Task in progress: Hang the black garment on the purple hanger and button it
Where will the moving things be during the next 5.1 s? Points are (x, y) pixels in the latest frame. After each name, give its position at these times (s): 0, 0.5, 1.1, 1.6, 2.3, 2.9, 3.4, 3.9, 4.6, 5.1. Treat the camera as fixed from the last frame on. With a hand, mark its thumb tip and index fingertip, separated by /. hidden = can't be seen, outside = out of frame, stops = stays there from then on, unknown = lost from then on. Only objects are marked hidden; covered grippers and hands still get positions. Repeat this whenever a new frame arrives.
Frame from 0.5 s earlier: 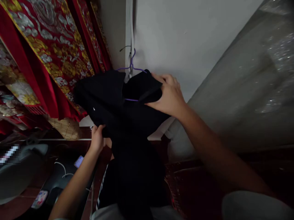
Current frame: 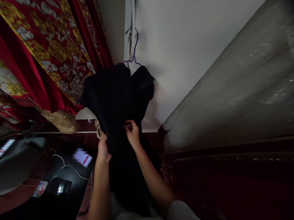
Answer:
black garment: (122, 125) (123, 124) (137, 120) (135, 130) (134, 126) (136, 124) (132, 136) (131, 141) (130, 142) (132, 136)
left hand: (111, 132)/(109, 134) (98, 137)/(97, 137) (133, 129)/(134, 126) (133, 118)/(133, 116) (134, 106)/(137, 102) (121, 57)/(119, 63) (104, 112)/(103, 114) (119, 101)/(129, 110) (107, 122)/(102, 124) (99, 102)/(99, 103)
right hand: (126, 124)/(127, 122) (142, 118)/(143, 127) (134, 126)/(133, 134) (136, 110)/(134, 117) (138, 73)/(139, 82) (134, 95)/(134, 100) (129, 122)/(131, 125) (125, 110)/(125, 112) (138, 94)/(139, 88) (151, 88)/(159, 94)

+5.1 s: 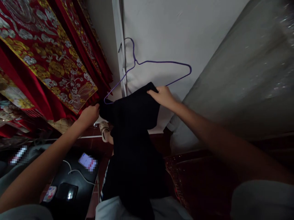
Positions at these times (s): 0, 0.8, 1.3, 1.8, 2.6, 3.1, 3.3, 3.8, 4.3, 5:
black garment: (131, 139) (138, 121) (134, 121) (139, 123) (124, 132) (133, 123) (136, 127) (130, 125) (129, 126) (127, 124)
purple wire hanger: (138, 70) (138, 70) (121, 66) (130, 44) (92, 91) (122, 67) (119, 74) stops
left hand: (99, 109)/(99, 109) (96, 75)/(95, 79) (98, 84)/(102, 82) (115, 59)/(116, 55) (80, 92)/(83, 87) (126, 119)/(124, 119) (124, 128)/(120, 131) (128, 145)/(119, 132) (126, 146)/(125, 146) (128, 143)/(129, 143)

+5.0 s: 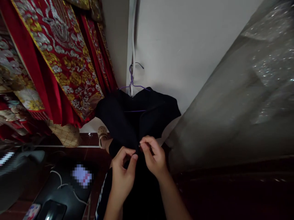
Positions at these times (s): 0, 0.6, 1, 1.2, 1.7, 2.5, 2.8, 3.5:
black garment: (136, 134) (136, 137) (138, 140) (137, 140) (136, 154) (142, 164) (136, 164) (136, 152)
left hand: (136, 154)/(137, 155) (136, 120)/(137, 113) (137, 90)/(134, 96) (103, 78)/(104, 86) (114, 123)/(113, 127) (127, 137)/(123, 140) (123, 137)/(118, 140) (107, 119)/(102, 124)
right hand: (142, 142)/(140, 143) (144, 97)/(141, 99) (140, 101)/(135, 101) (132, 117)/(129, 118) (132, 131)/(131, 128) (138, 113)/(131, 105) (130, 110)/(130, 114) (153, 108)/(156, 112)

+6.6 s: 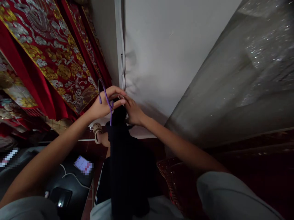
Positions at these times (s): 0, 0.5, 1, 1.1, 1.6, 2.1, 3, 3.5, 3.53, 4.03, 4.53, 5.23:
black garment: (126, 159) (124, 129) (129, 133) (127, 135) (121, 132) (129, 135) (131, 144) (134, 140) (134, 140) (132, 137) (129, 140) (132, 162)
purple wire hanger: (111, 109) (130, 79) (125, 74) (126, 76) (123, 76) (127, 80) stops
left hand: (127, 103)/(125, 97) (96, 111)/(109, 114) unknown
right hand: (123, 118)/(121, 95) (142, 104)/(151, 88) (138, 96)/(151, 74) (141, 99)/(153, 76) (142, 95)/(149, 75) (145, 100)/(150, 77) (126, 134)/(125, 135) (132, 103)/(129, 102) (132, 97)/(130, 96) (134, 85)/(142, 83) (132, 115)/(138, 115) (129, 124)/(130, 117)

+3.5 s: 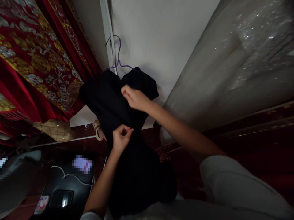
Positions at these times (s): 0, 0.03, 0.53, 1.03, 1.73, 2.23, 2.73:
black garment: (131, 134) (131, 135) (129, 132) (125, 135) (131, 158) (130, 150) (126, 146)
left hand: (133, 129)/(131, 132) (135, 130)/(132, 133) (127, 81)/(124, 77) (65, 77)/(77, 83) (126, 103)/(128, 103) (117, 112)/(117, 118) (91, 111)/(88, 115)
right hand: (125, 96)/(122, 95) (125, 90)/(122, 89) (126, 75)/(135, 72) (126, 109)/(132, 108) (125, 118)/(125, 111) (119, 98)/(123, 98) (124, 88)/(126, 92)

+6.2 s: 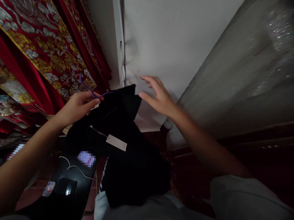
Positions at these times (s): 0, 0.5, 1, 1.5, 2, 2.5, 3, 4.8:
black garment: (124, 144) (130, 126) (131, 131) (135, 131) (124, 125) (133, 123) (131, 124) (133, 135)
purple wire hanger: (96, 97) (110, 69) (122, 70) (122, 74) stops
left hand: (102, 101)/(102, 101) (81, 87)/(81, 83) (118, 111)/(115, 105) (117, 121)/(116, 124) (123, 132)/(123, 128) (129, 133)/(129, 130) (128, 135)/(129, 133) (106, 115)/(105, 118)
right hand: (139, 97)/(134, 85) (152, 64)/(153, 70) (166, 71)/(164, 78) (152, 95)/(162, 84) (129, 128)/(133, 137) (127, 132)/(130, 132) (132, 131)/(131, 131) (121, 115)/(120, 111)

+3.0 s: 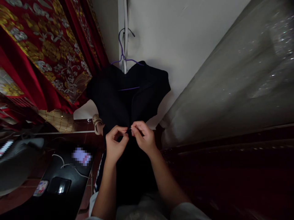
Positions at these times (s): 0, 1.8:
black garment: (131, 121) (132, 133)
left hand: (127, 133)/(128, 131) (104, 111)/(102, 114)
right hand: (131, 128)/(131, 129) (120, 111)/(119, 108)

